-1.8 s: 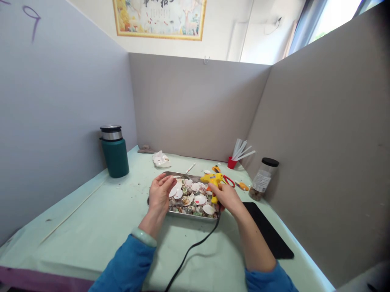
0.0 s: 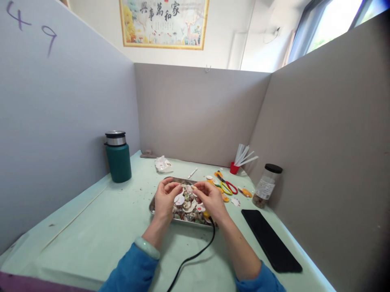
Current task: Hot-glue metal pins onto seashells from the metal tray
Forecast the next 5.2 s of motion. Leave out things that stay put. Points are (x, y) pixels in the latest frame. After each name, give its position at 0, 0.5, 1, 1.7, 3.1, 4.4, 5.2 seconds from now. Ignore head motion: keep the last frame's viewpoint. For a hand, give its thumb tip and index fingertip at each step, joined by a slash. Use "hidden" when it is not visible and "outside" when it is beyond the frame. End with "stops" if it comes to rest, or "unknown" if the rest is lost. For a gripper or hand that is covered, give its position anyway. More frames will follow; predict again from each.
thin metal pin: (180, 186) (183, 185) (183, 185) (184, 186) (169, 180) (177, 184) (171, 181)
left hand: (181, 186)/(172, 180) (184, 187)/(174, 180) (185, 188)/(175, 181) (186, 188)/(177, 181) (168, 181)/(159, 179) (178, 185)/(169, 181) (171, 182)/(161, 179)
right hand: (193, 187)/(193, 188) (194, 190)/(189, 188) (194, 191)/(189, 188) (194, 190)/(189, 188) (171, 206)/(171, 201) (191, 184)/(189, 183) (182, 210)/(183, 205)

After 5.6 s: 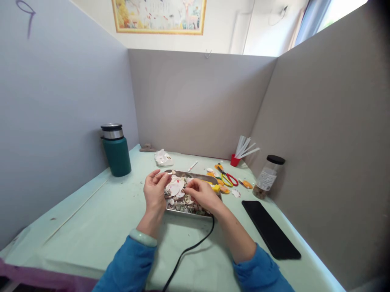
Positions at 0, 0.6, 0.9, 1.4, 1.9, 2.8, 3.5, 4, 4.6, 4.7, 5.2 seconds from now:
thin metal pin: (170, 174) (167, 173) (171, 174) (179, 178) (179, 177) (179, 177) (179, 177) (178, 177) (182, 177) stops
small round seashell: hidden hidden (180, 183) (183, 178) (182, 177) hidden hidden (189, 175) stops
left hand: (169, 174)/(160, 171) (166, 173)/(157, 172) (169, 174)/(161, 171) (179, 178)/(170, 173) (181, 179)/(172, 174) (181, 178)/(172, 174) (182, 179)/(172, 175) (178, 177)/(170, 174) (181, 178)/(174, 175) (182, 179)/(175, 175) (181, 178)/(175, 170)
right hand: (184, 191)/(184, 189) (164, 192)/(165, 187) (178, 185)/(180, 183) (186, 180)/(185, 178) (186, 180)/(183, 179) (187, 180)/(183, 178) (187, 180)/(183, 180) (191, 177)/(190, 173) (185, 179)/(184, 179) stops

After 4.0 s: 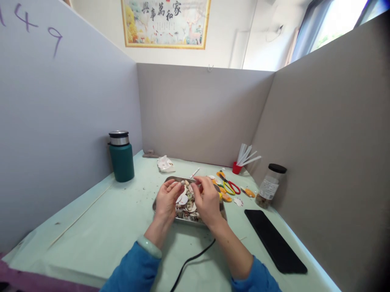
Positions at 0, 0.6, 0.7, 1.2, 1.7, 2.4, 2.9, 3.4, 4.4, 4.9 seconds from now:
left hand: (181, 184)/(173, 181) (184, 185)/(177, 181) (185, 186)/(179, 182) (185, 185)/(178, 177) (186, 185)/(177, 178) (186, 185)/(179, 177) (187, 186)/(179, 175) (187, 186)/(179, 178) (186, 186)/(180, 179) (186, 187)/(182, 182)
right hand: (194, 184)/(193, 180) (188, 186)/(187, 186) stops

